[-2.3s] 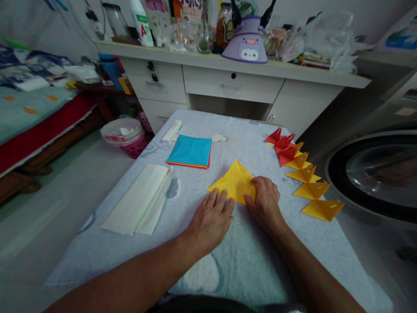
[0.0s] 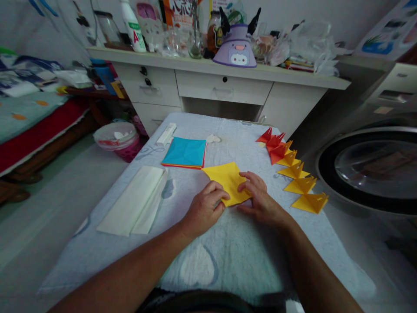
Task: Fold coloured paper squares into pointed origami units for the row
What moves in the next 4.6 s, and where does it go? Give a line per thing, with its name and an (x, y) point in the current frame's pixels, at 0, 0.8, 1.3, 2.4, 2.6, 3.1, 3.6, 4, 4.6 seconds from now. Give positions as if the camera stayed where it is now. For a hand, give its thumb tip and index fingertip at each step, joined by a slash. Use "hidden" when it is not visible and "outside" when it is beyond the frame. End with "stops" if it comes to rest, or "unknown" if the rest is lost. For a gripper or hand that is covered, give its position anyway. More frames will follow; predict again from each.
left hand: (219, 202)/(229, 200) (213, 197)/(217, 196) (209, 196)/(212, 198) (208, 194)/(207, 197) (208, 194)/(207, 197) (206, 194)/(205, 196) (219, 205)/(223, 205) (230, 225)/(227, 207) (228, 229)/(224, 205)
right hand: (239, 205)/(239, 193) (248, 195)/(247, 194) (238, 201)/(234, 203) (239, 194)/(245, 201) (241, 194)/(245, 200) (241, 194)/(245, 199) (240, 195)/(244, 199) (241, 195)/(244, 192) (234, 200)/(228, 203)

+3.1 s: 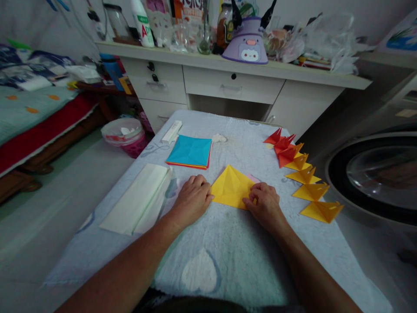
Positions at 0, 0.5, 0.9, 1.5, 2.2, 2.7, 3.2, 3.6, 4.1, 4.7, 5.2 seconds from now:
yellow origami paper square: (231, 188) (232, 187) (231, 188) (232, 186) (233, 186) (233, 187) (234, 189) (237, 186) (240, 184) (237, 176) (239, 180)
left hand: (211, 196)/(209, 197) (223, 207)/(228, 208) (234, 229)/(232, 210) (232, 233)/(229, 208) (218, 227)/(216, 204) (216, 226)/(215, 204) (213, 221)/(212, 210) (234, 207)/(245, 188) (232, 210)/(239, 212) (219, 194)/(223, 196) (216, 198)/(222, 199)
right hand: (246, 197)/(250, 203) (246, 197)/(250, 203) (246, 198)/(250, 195) (239, 203)/(233, 205) (225, 217)/(217, 205) (246, 217)/(240, 216) (261, 209)/(261, 217) (262, 192)/(257, 184) (263, 187)/(262, 189) (265, 202)/(254, 178) (254, 200)/(248, 197)

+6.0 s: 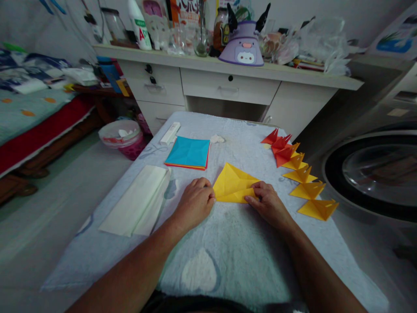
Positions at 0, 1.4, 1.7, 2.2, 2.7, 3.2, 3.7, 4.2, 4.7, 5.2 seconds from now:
yellow origami paper square: (233, 185) (233, 185) (232, 184) (231, 183) (234, 186) (234, 185) (235, 186) (235, 174) stops
left hand: (212, 197)/(214, 200) (229, 210)/(232, 208) (235, 218)/(233, 210) (232, 220)/(229, 208) (215, 219)/(212, 208) (214, 218)/(211, 208) (219, 187)/(222, 176) (215, 182)/(221, 173) (216, 183)/(219, 170) (219, 183)/(213, 163)
right hand: (246, 196)/(248, 201) (247, 193)/(252, 188) (245, 195)/(242, 193) (235, 196)/(244, 190) (251, 199)/(256, 185) (262, 199)/(259, 185) (258, 191)/(254, 187) (259, 193)/(254, 190) (254, 188)/(257, 186) (252, 190)/(258, 169)

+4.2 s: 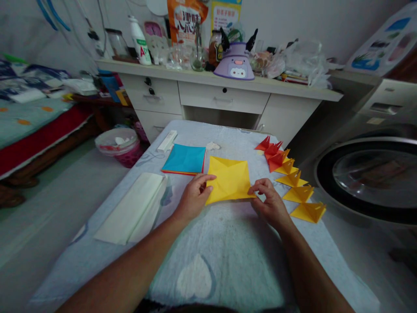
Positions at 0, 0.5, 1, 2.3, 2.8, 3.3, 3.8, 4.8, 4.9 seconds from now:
yellow origami paper square: (229, 180) (229, 178) (228, 177) (231, 193) (231, 190) (229, 188) (224, 189) (228, 193) (228, 194)
left hand: (211, 188)/(217, 178) (211, 188)/(214, 176) (214, 188)/(209, 169) (216, 202)/(218, 178) (213, 195)/(215, 181) (210, 189)/(210, 181) (209, 190)/(210, 183) stops
right hand: (253, 197)/(248, 195) (248, 192)/(251, 190) (246, 194)/(251, 174) (253, 189)/(254, 179) (257, 186)/(260, 177) (251, 191)/(247, 184) (235, 199)/(228, 190) (248, 196)/(247, 183) (248, 196)/(247, 190)

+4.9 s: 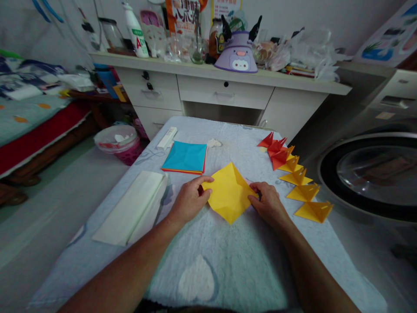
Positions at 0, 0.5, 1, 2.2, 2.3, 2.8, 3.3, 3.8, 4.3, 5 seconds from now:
left hand: (209, 190)/(213, 181) (210, 191)/(215, 182) (212, 194)/(218, 187) (211, 194)/(218, 188) (211, 195)/(218, 189) (213, 195)/(220, 191) (212, 195)/(219, 187) (211, 194)/(218, 187) (212, 192)/(216, 185) (217, 195)/(220, 191)
right hand: (251, 195)/(249, 188) (250, 191)/(249, 186) (250, 194)/(242, 194) (249, 191)/(250, 177) (249, 189)/(249, 177) (231, 197)/(222, 186) (231, 197)/(224, 187) (252, 198)/(251, 189) (253, 193)/(249, 190) (242, 201)/(234, 200)

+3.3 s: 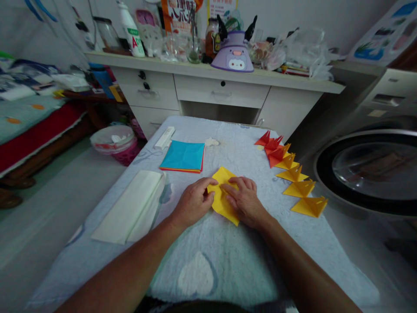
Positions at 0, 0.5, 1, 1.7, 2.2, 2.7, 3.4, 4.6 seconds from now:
left hand: (210, 193)/(217, 185) (209, 192)/(216, 184) (210, 190)/(214, 182) (215, 192)/(218, 189) (217, 193)/(221, 195) (224, 198)/(228, 199) (218, 195)/(222, 195) (218, 186)/(214, 186)
right hand: (229, 195)/(222, 185) (250, 195)/(248, 186) (250, 190)/(247, 187) (240, 198)/(232, 197) (238, 198)/(234, 199) (233, 202)/(229, 199) (235, 207)/(229, 182) (225, 209)/(226, 183)

